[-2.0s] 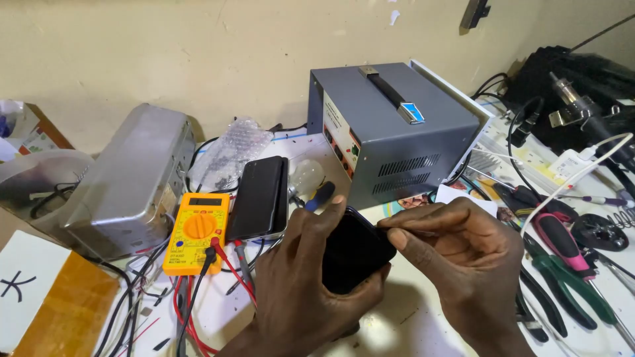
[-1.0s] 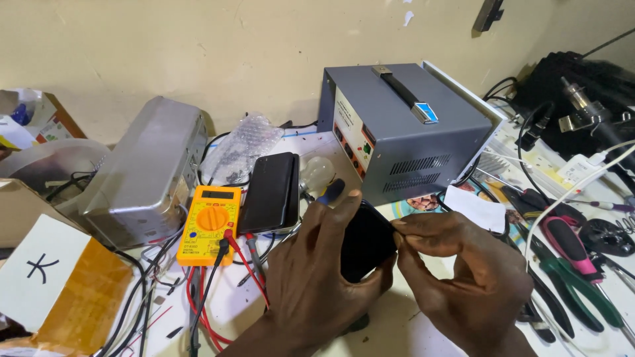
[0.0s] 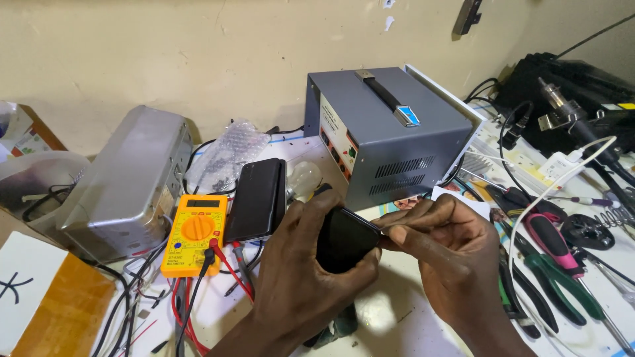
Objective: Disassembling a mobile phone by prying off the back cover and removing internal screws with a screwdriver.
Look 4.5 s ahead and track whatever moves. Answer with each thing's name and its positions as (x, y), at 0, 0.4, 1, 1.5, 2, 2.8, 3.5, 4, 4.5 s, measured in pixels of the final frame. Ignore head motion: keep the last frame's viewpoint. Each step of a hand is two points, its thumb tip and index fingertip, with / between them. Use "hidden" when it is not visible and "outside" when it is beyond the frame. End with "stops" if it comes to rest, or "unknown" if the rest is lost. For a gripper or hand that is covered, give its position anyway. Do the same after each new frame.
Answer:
black smartphone body: (345, 243) (346, 245) (335, 243) (336, 271) (336, 272) (327, 263) (311, 245) (319, 247) (310, 247)
thin metal pry blade: (385, 232) (382, 227) (378, 220) (356, 237) (361, 237) (370, 235) (365, 265) (347, 268) (375, 250)
left hand: (372, 258)/(342, 196) (377, 250)/(341, 192) (367, 243)/(322, 204) (327, 204)/(301, 209) (335, 210)/(302, 208) (322, 211)/(290, 205) (306, 206)/(285, 207) (317, 205)/(285, 206) (301, 211)/(268, 202)
right hand: (396, 235)/(411, 234) (379, 232)/(390, 243) (388, 225)/(405, 229) (365, 236)/(380, 238) (353, 242)/(370, 250) (366, 242)/(383, 245) (346, 261)/(362, 268) (342, 259)/(355, 278) (370, 252)/(389, 258)

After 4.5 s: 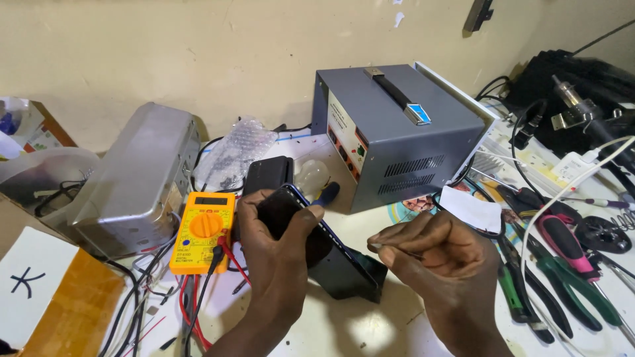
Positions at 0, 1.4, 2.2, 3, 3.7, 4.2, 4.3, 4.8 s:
black smartphone body: (320, 245) (313, 215) (313, 217) (323, 217) (320, 216) (323, 227) stops
thin metal pry blade: (389, 249) (385, 263) (382, 264) (371, 260) (380, 255) (385, 264) (387, 264) (399, 270)
left hand: (312, 209)/(279, 199) (319, 214)/(307, 191) (325, 217)/(306, 190) (339, 222)/(315, 187) (351, 213)/(298, 202) (350, 230)/(300, 201) (350, 230)/(306, 207) (351, 232)/(310, 209)
right hand: (383, 251)/(403, 258) (373, 267)/(395, 270) (368, 264)/(386, 266) (383, 262)/(410, 262) (365, 263)/(372, 248) (360, 273)/(361, 258) (363, 274)/(361, 255) (358, 291)/(360, 274)

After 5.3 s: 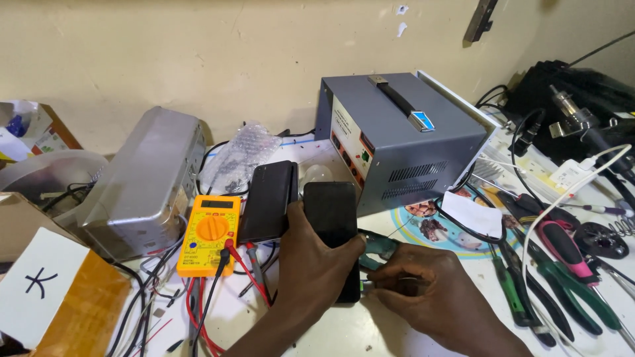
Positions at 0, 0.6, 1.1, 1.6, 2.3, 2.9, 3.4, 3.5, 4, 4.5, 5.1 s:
black smartphone body: (333, 236) (334, 239) (330, 235) (330, 235) (333, 238) (335, 233) (334, 236) (335, 238) (333, 240) (326, 235) (323, 244)
blue phone back cover: hidden hidden hidden hidden hidden hidden hidden hidden (358, 245) (351, 233) (383, 230)
small SIM card tray: (366, 287) (367, 289) (369, 284) (383, 259) (443, 126) stops
thin metal pry blade: (409, 281) (425, 290) (428, 285) (437, 259) (441, 235) (444, 213) hidden hidden hidden hidden hidden
left hand: (359, 237)/(321, 209) (358, 241)/(319, 215) (358, 235)/(316, 214) (358, 232)/(320, 216) (361, 232)/(320, 211) (358, 225)/(314, 197) (358, 215)/(322, 195) (361, 217)/(321, 199) (355, 217)/(326, 195) (328, 200)/(339, 192) (305, 191)/(342, 192)
right hand: (374, 292)/(369, 284) (381, 294)/(373, 284) (385, 289)/(376, 282) (400, 269)/(394, 252) (452, 132)/(456, 128) (415, 217)/(408, 198) (357, 245)/(339, 262) (360, 243)/(337, 241) (366, 247)/(348, 241) (362, 247)/(352, 230) (404, 245)/(400, 233)

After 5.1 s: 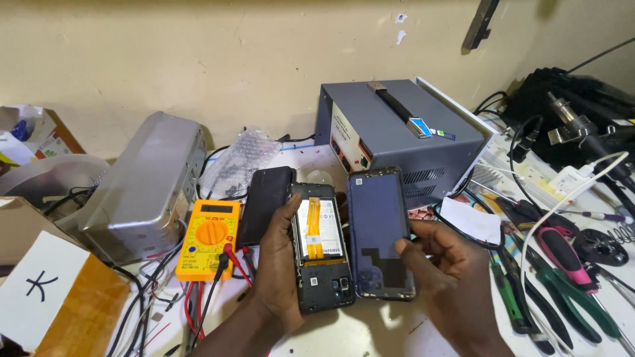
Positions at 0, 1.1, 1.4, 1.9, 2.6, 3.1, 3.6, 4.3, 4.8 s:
black smartphone body: (320, 248) (328, 257) (322, 258) (317, 262) (325, 254) (322, 268) (323, 263) (304, 239) (343, 266)
blue phone back cover: (381, 234) (403, 257) (398, 254) (390, 254) (399, 279) (379, 272) (384, 245) (390, 252) (390, 252)
green-handled screwdriver: (506, 294) (506, 294) (506, 294) (506, 294) (506, 294) (506, 294) (506, 294) (506, 294) (505, 278)
dark green scrap of cloth: (379, 257) (379, 257) (379, 257) (379, 257) (379, 257) (379, 257) (379, 257) (321, 337) (260, 270)
left hand: (303, 194)/(340, 196) (310, 202)/(358, 222) (309, 213)/(347, 222) (302, 209)/(315, 213) (324, 203)/(339, 212) (329, 212)/(355, 228) (318, 208)/(340, 219) (293, 180)/(318, 186) (350, 212)/(372, 226)
right hand: (401, 249)/(398, 237) (405, 235)/(398, 238) (422, 231)/(393, 227) (401, 289)/(379, 254) (401, 309)/(389, 247) (370, 265)/(360, 232) (394, 270)/(378, 248) (356, 331)/(351, 319) (425, 268)/(416, 255)

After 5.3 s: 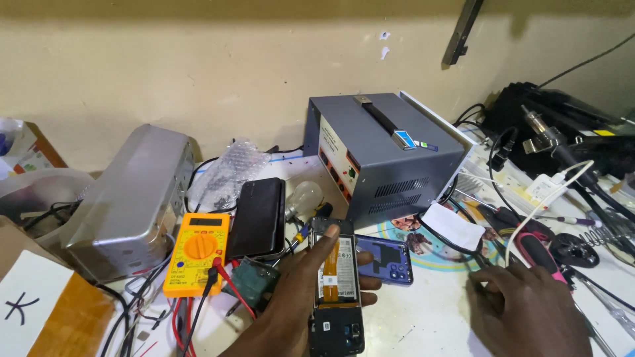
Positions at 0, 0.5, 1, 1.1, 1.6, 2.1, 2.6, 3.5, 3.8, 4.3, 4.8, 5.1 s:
green-handled screwdriver: (488, 273) (462, 250) (414, 232) (406, 237) (407, 236) (396, 225) (399, 221) (429, 229) (402, 228) (347, 240) (372, 242) (389, 228)
left hand: (335, 225)/(362, 248) (308, 225)/(362, 225) (300, 220)/(361, 232) (303, 220)/(357, 222) (305, 218)/(358, 219) (315, 224)/(355, 222) (316, 228)/(355, 227) (298, 225)/(360, 245) (310, 227)/(368, 269) (324, 234)/(366, 268) (310, 229)/(361, 285) (306, 226)/(367, 252)
right hand: (475, 290)/(476, 279) (454, 255)/(444, 228) (405, 239)/(405, 220) (409, 241)/(401, 226) (399, 244)/(397, 235) (378, 248)/(369, 208) (397, 229)/(383, 222) (414, 236)/(407, 226) (368, 245)/(365, 232) (353, 258)/(355, 242) (369, 260)/(376, 253) (393, 232)/(371, 228)

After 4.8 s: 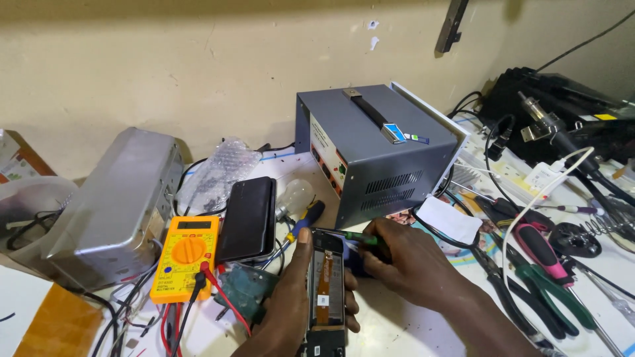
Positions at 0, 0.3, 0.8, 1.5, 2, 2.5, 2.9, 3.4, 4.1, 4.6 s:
black smartphone body: (326, 297) (325, 295) (321, 295) (322, 296) (328, 294) (330, 298) (330, 296) (328, 296) (314, 288) (322, 291)
green-handled screwdriver: (364, 240) (382, 225) (414, 236) (409, 240) (402, 229) (401, 223) (407, 223) (412, 223) (417, 229) (417, 220)
left hand: (302, 228)/(355, 283) (298, 225)/(362, 249) (285, 223)/(351, 232) (289, 221)/(358, 270) (301, 229)/(348, 231) (302, 230)/(348, 235) (302, 228)/(360, 279) (300, 229)/(361, 274) (269, 224)/(335, 228) (284, 228)/(342, 236)
right hand: (364, 257)/(372, 250) (387, 229)/(365, 224) (415, 233)/(414, 227) (405, 236)/(408, 235) (386, 240)/(386, 228) (400, 234)/(387, 222) (397, 231)/(402, 224) (402, 233)/(406, 224) (410, 237)/(406, 228) (413, 217)/(411, 216)

